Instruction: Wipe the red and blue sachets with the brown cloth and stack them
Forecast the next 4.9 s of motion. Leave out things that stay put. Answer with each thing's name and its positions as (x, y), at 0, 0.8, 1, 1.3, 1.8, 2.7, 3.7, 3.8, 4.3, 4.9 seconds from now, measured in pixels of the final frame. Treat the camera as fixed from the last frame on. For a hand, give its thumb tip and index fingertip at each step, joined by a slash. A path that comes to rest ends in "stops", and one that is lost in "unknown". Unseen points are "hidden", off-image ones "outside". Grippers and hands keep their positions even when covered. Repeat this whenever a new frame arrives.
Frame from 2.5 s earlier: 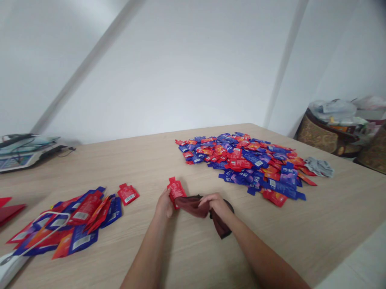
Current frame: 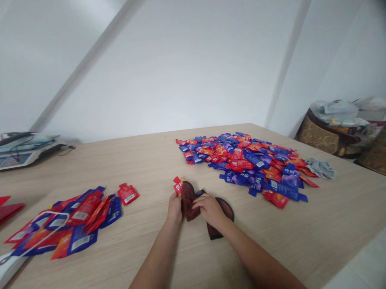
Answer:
brown cloth: (204, 207) (216, 200) (217, 200) (219, 199) (219, 194) (209, 203) (213, 210) (221, 199) (210, 213) (210, 205)
red sachet: (179, 188) (129, 192) (111, 208) (108, 220) (116, 216) stops
red sachet: (127, 193) (118, 194) (101, 209) (105, 215) stops
blue sachet: hidden hidden hidden hidden (194, 153) (197, 207) (204, 189) (196, 194) (202, 198) (195, 206)
small heap of red and blue sachets: (69, 222) (69, 222) (65, 229) (65, 226) (63, 232) stops
left hand: (186, 195)/(186, 189) (141, 194)/(137, 188) (120, 215)/(116, 209) (132, 207)/(131, 199) (200, 160)/(199, 155) (201, 205)/(200, 197) (194, 195)/(200, 197) (193, 193)/(197, 190) (199, 206)/(200, 198) (193, 197)/(198, 195)
right hand: (205, 208)/(191, 209) (216, 199)/(205, 193) (216, 198)/(205, 193) (218, 195)/(208, 189) (220, 191)/(212, 183) (205, 201)/(195, 193) (215, 204)/(207, 207) (224, 195)/(215, 195) (204, 207)/(193, 198) (207, 201)/(197, 191)

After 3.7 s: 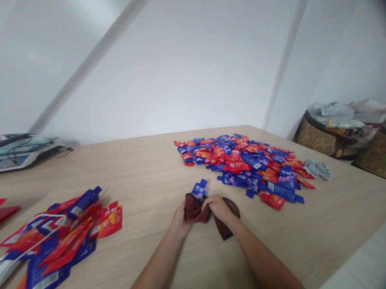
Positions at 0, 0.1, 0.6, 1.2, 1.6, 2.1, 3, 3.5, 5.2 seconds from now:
brown cloth: (209, 212) (217, 201) (206, 215) (206, 207) (202, 212) (222, 205) (222, 200) (219, 197) (206, 208)
blue sachet: (200, 191) (192, 196) (199, 200) (191, 207) (191, 195) (178, 198) (110, 209) (118, 215) (118, 215)
red sachet: hidden hidden hidden hidden hidden hidden (188, 160) (188, 155) (192, 209)
left hand: (190, 197)/(196, 199) (189, 195)/(193, 192) (195, 208)/(196, 200) (189, 198)/(194, 197) (182, 194)/(191, 197) (179, 197)/(178, 193) (119, 217)/(116, 207) (194, 168)/(191, 158) (194, 201)/(192, 193)
right hand: (211, 206)/(203, 209) (220, 197)/(212, 197) (200, 209)/(190, 200) (203, 203)/(193, 193) (202, 213)/(187, 216) (218, 200)/(208, 197) (219, 196)/(210, 190) (217, 194)/(208, 186) (199, 206)/(190, 194)

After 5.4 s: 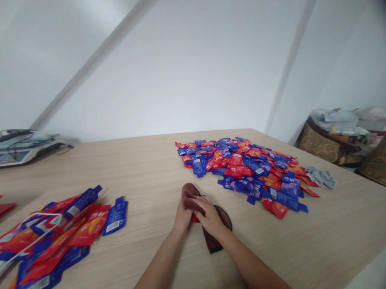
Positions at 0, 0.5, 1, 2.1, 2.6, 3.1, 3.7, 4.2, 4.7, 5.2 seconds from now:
brown cloth: (207, 214) (217, 206) (204, 218) (215, 211) (206, 225) (194, 224) (208, 211) (218, 206) (200, 230) (205, 225)
red sachet: (195, 216) (192, 211) (190, 201) (195, 211) (186, 201) (183, 199) (192, 218) (190, 209) (180, 202) (170, 201)
left hand: (196, 205)/(194, 195) (192, 211)/(193, 203) (187, 202)/(188, 199) (191, 211)/(194, 203) (184, 203)/(184, 199) (180, 199)/(187, 197) (194, 203)/(197, 199) (189, 200)/(195, 199) (181, 194)/(183, 198) (174, 208)/(174, 196)
right hand: (199, 211)/(189, 200) (213, 198)/(206, 189) (199, 222)/(185, 224) (209, 205)/(199, 194) (207, 219)/(197, 225) (194, 224)/(179, 213) (206, 207)/(195, 194) (213, 202)/(204, 188) (199, 228)/(187, 237) (207, 220)/(196, 225)

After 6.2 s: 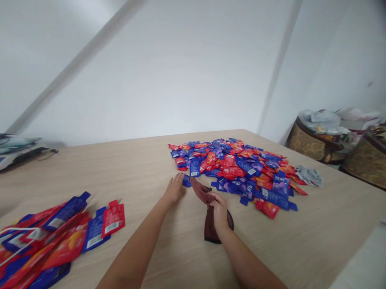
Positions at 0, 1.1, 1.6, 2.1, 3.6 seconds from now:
brown cloth: (213, 209) (209, 212) (192, 224) (211, 218) (192, 239)
blue sachet: (186, 181) (179, 223) (173, 218) (168, 214) (174, 214)
left hand: (183, 189)/(185, 176) (182, 208)/(185, 205) unknown
right hand: (212, 203)/(205, 195) (203, 206)/(194, 198) (189, 225)/(173, 223) (205, 214)/(194, 212) (191, 235)/(176, 246)

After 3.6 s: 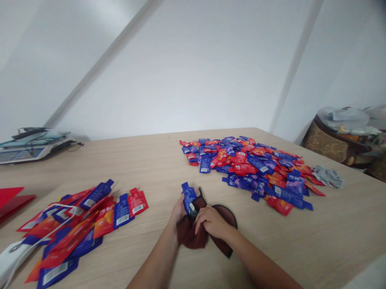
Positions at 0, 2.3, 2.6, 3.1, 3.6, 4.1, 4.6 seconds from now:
brown cloth: (205, 225) (200, 211) (222, 205) stops
red sachet: (138, 201) (138, 201) (138, 201) (138, 201) (109, 206) (123, 203) (123, 203)
blue sachet: (190, 200) (188, 213) (187, 207) (178, 194) (127, 200) (123, 199) (137, 200)
left hand: (183, 192)/(200, 200) (184, 195)/(192, 194) (189, 193)/(191, 193) (188, 203)/(185, 191) (133, 209)/(134, 197) (138, 204)/(139, 195) (207, 171)/(208, 166)
right hand: (204, 221)/(191, 229) (196, 211)/(186, 200) (216, 199)/(208, 191) (209, 196)/(208, 189) (211, 197)/(208, 190) (208, 198)/(207, 188) (214, 193)/(209, 189)

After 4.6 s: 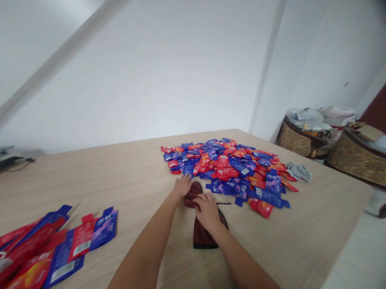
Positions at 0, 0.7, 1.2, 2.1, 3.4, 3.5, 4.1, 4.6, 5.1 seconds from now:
brown cloth: (204, 217) (195, 235) (201, 204) (192, 232) (203, 203) (201, 206) (206, 233) (203, 246) (212, 267)
blue sachet: (188, 169) (179, 220) (183, 217) (184, 208) (181, 215) (181, 216) (181, 215) (185, 213) (190, 212)
left hand: (191, 180)/(191, 175) (188, 250)/(188, 229) (193, 249)/(187, 227) (191, 249)/(187, 229) (191, 249)/(189, 229) (190, 249)/(190, 229) (191, 249)/(192, 231) (184, 248)/(192, 237) (188, 208)/(188, 200)
right hand: (198, 206)/(193, 202) (184, 220)/(180, 211) (189, 197)/(186, 193) (180, 222)/(173, 217) (194, 192)/(190, 190) (190, 194)/(186, 190) (190, 212)/(184, 214) (192, 232)/(182, 227) (194, 246)/(193, 252)

